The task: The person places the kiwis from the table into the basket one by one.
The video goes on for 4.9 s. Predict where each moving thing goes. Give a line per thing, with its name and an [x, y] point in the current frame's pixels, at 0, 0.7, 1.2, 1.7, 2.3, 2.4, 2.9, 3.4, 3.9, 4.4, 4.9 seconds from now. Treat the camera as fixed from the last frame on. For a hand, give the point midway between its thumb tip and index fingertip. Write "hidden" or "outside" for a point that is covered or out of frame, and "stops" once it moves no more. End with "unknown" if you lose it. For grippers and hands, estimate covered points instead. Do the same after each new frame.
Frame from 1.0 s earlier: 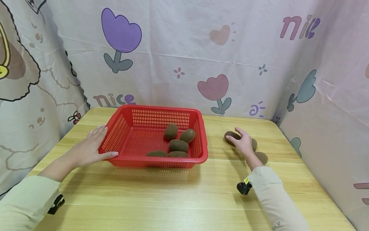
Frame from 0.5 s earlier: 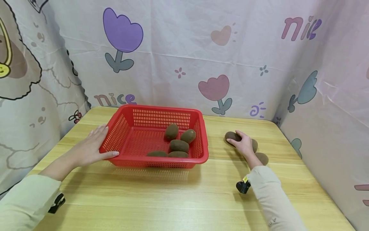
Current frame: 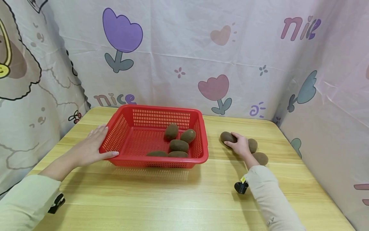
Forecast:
brown kiwi: [228, 138] [226, 138] [225, 132] [222, 125] [207, 121] [202, 122] [172, 131] [157, 143] [162, 140] stops
right hand: [227, 137] [225, 138] [225, 132] [220, 126] [205, 122] [199, 123] [168, 131] [152, 142] [167, 133] [187, 128] [205, 131]

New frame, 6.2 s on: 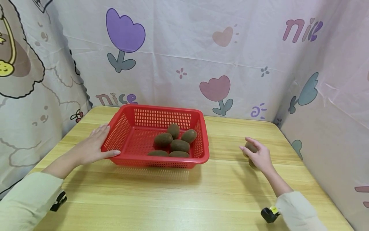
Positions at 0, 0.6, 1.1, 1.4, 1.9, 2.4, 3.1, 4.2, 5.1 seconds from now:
brown kiwi: [255, 162] [255, 162] [258, 161] [255, 160] [250, 161] [246, 161] [234, 144] [185, 134] [145, 143]
right hand: [241, 143] [258, 151] [258, 157] [255, 160] [250, 160] [245, 160] [233, 145] [184, 135] [141, 143]

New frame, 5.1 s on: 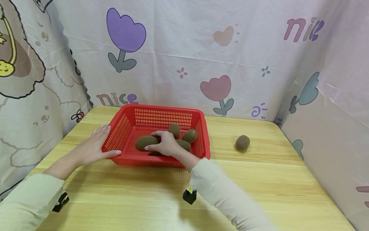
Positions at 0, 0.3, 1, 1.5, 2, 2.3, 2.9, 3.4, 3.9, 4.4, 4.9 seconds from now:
right hand: [142, 143] [137, 144] [150, 137] [174, 126] [207, 124] [221, 126] [236, 132] [241, 139] [241, 142] [239, 143] [237, 140]

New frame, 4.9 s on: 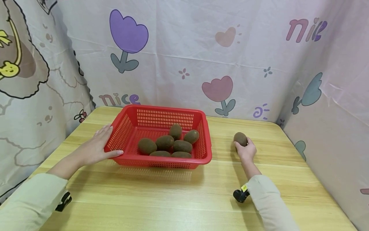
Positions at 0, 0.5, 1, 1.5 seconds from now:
brown kiwi: [240, 140] [235, 135] [229, 127] [214, 122]
right hand: [239, 141] [234, 134] [227, 127] [211, 123]

